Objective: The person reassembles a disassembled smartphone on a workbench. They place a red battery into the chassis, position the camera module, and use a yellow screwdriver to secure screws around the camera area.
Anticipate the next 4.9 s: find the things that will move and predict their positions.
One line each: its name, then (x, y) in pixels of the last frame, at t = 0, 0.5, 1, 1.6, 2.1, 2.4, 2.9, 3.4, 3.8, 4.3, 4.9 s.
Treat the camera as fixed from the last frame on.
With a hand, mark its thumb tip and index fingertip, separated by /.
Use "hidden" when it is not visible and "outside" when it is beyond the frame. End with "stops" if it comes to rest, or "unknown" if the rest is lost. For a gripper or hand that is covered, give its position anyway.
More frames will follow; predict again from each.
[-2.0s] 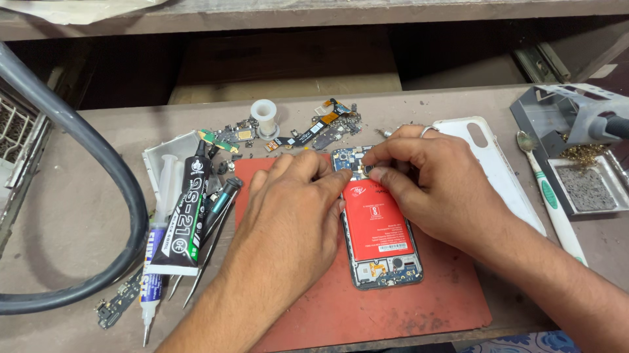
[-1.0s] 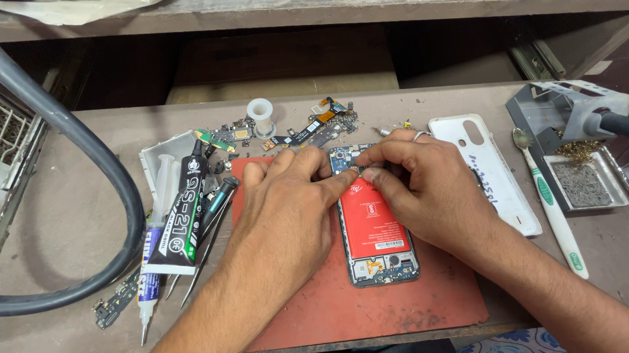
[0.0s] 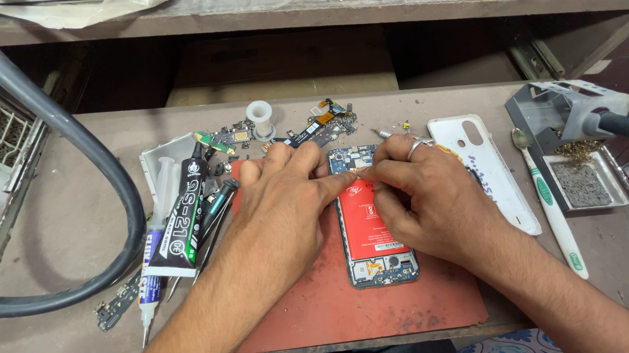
black camera module cover: hidden (313, 199) (309, 198) (375, 173) (368, 152) (362, 152) (361, 155) stops
left hand: (318, 207)/(357, 174) (296, 194)/(321, 159) (301, 215)/(295, 173) (340, 168)/(354, 158) (341, 156)/(340, 128) (338, 170)/(336, 124) (331, 178)/(333, 133) (333, 184)/(336, 139) (333, 175)/(339, 146) (333, 173)/(335, 138) (338, 169)/(337, 135)
right hand: (384, 191)/(368, 177) (397, 164)/(386, 146) (415, 161)/(408, 136) (406, 144)/(376, 131) (404, 165)/(390, 125) (389, 172)/(378, 135) (381, 173)/(379, 150) (387, 178)/(380, 155) (389, 177)/(380, 155) (395, 178)/(381, 159) (395, 179)/(373, 127)

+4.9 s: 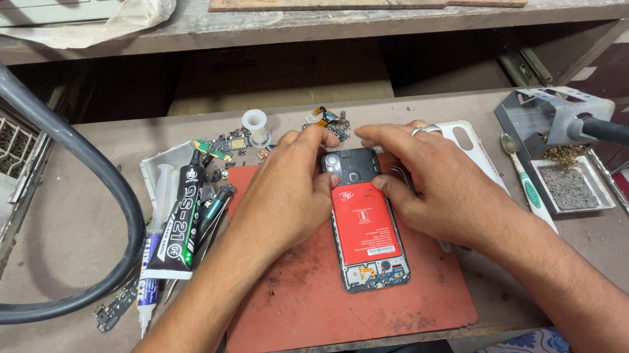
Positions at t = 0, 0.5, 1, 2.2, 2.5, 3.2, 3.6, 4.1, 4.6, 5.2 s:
opened smartphone with red battery: (364, 220) (373, 214) (375, 214) (374, 212) (371, 215) (341, 193) (342, 205) stops
black camera module cover: (351, 166) (367, 156) (373, 158) (370, 154) (371, 157) (384, 175) (388, 194) stops
yellow screwdriver: (407, 152) (407, 152) (407, 152) (407, 152) (407, 152) (407, 152) (407, 152) (418, 152) (446, 133) (449, 107)
left hand: (332, 177)/(330, 144) (343, 178)/(347, 131) (344, 134)/(353, 151) (355, 154)/(357, 157) (357, 156)/(365, 159) (352, 233)/(342, 143) (364, 248)/(346, 165) (348, 241)/(331, 153) (341, 181)/(333, 135) (326, 216)/(317, 162)
right hand: (387, 185)/(365, 136) (391, 143)/(372, 138) (407, 135)/(386, 145) (386, 169)/(376, 150) (405, 139)/(390, 144) (422, 163)/(426, 169) (412, 181)/(428, 186) (421, 163)/(431, 138) (452, 144)/(438, 126) (446, 114)/(437, 100)

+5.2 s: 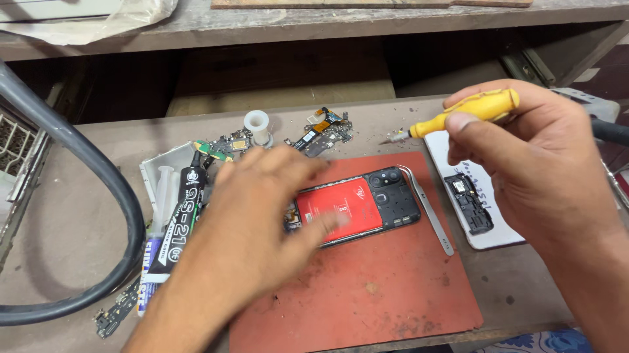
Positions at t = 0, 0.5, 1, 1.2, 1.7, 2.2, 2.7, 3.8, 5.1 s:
yellow screwdriver: (463, 114) (431, 105) (392, 102) (389, 102) (397, 98) (414, 87) (415, 85) (401, 102) (320, 113)
orange and black flex cable: (309, 135) (309, 135) (307, 143) (310, 142) (309, 137) (304, 115) (195, 122) (171, 167) (171, 167)
left hand: (333, 220)/(325, 166) (344, 254)/(330, 192) (275, 162)/(286, 147) (284, 152)/(286, 150) (288, 158)/(287, 157) (274, 127)/(273, 120) (178, 139)/(161, 126) (297, 182)/(311, 159) (226, 198)/(246, 180)
right hand: (457, 119)/(448, 106) (416, 119)/(425, 92) (379, 120)/(393, 75) (377, 119)/(391, 76) (383, 115)/(403, 72) (397, 100)/(423, 61) (399, 97)/(425, 58) (388, 113)/(405, 80) (313, 121)/(317, 93)

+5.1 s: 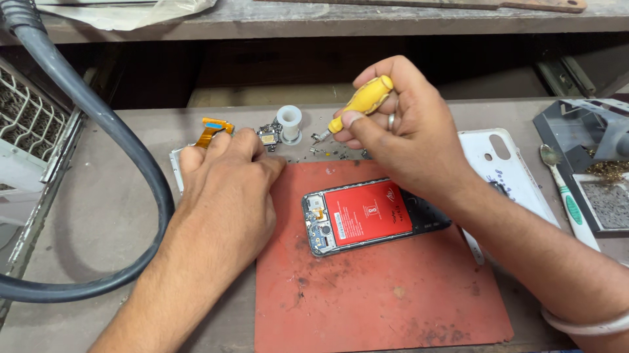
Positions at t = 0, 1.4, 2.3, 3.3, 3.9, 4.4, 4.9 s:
opened smartphone with red battery: (374, 212) (374, 212) (374, 212) (384, 206) stops
black camera module cover: (426, 211) (426, 211) (426, 211) (432, 198) stops
yellow screwdriver: (361, 106) (481, 96) (521, 129) (514, 139) (486, 157) (481, 165) (485, 166)
left hand: (258, 187)/(277, 170) (386, 156)/(374, 157) (425, 179)/(412, 171) (391, 224)/(383, 186) stops
right hand: (351, 113)/(358, 84) (458, 113)/(494, 53) (478, 149)/(543, 84) (485, 170)/(558, 101) (470, 183)/(520, 118) (502, 176)/(511, 139) (503, 159)/(515, 131)

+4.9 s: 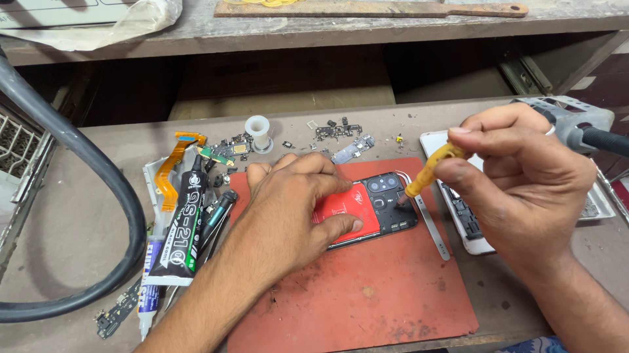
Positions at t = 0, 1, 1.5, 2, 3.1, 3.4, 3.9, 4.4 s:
right hand: (446, 161)/(454, 134) (448, 158)/(450, 136) (468, 157)/(461, 136) (462, 155)/(463, 127) (460, 166)/(464, 143) (456, 163)/(466, 138) (470, 170)/(464, 148) (465, 164)/(464, 138)

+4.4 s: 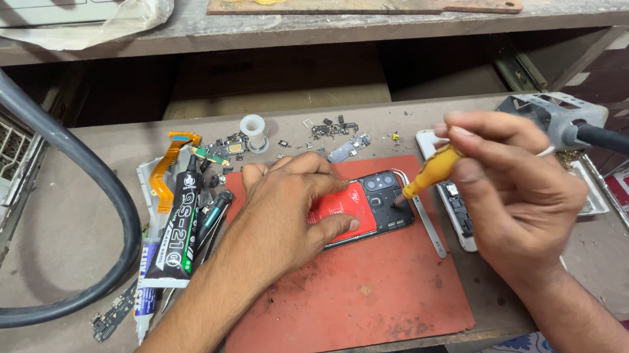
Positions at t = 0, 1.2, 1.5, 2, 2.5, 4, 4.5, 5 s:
black camera module cover: (386, 201) (387, 201) (387, 200) (386, 201) (387, 201) (376, 210) stops
yellow screwdriver: (432, 171) (432, 173) (436, 171) (434, 177) (425, 165) (299, 139) (289, 144) (342, 132)
left hand: (351, 229)/(342, 195) (352, 229)/(342, 195) (352, 228)/(342, 196) (352, 228)/(342, 195) (352, 230)/(342, 195) (229, 169)/(229, 160) (229, 174)/(231, 166) (270, 180)/(264, 158)
right hand: (459, 161)/(457, 135) (463, 164)/(458, 141) (463, 160)/(463, 142) (453, 166)/(460, 143) (425, 188)/(441, 129) (301, 142)/(307, 125) (290, 148)/(296, 130) (349, 132)/(353, 113)

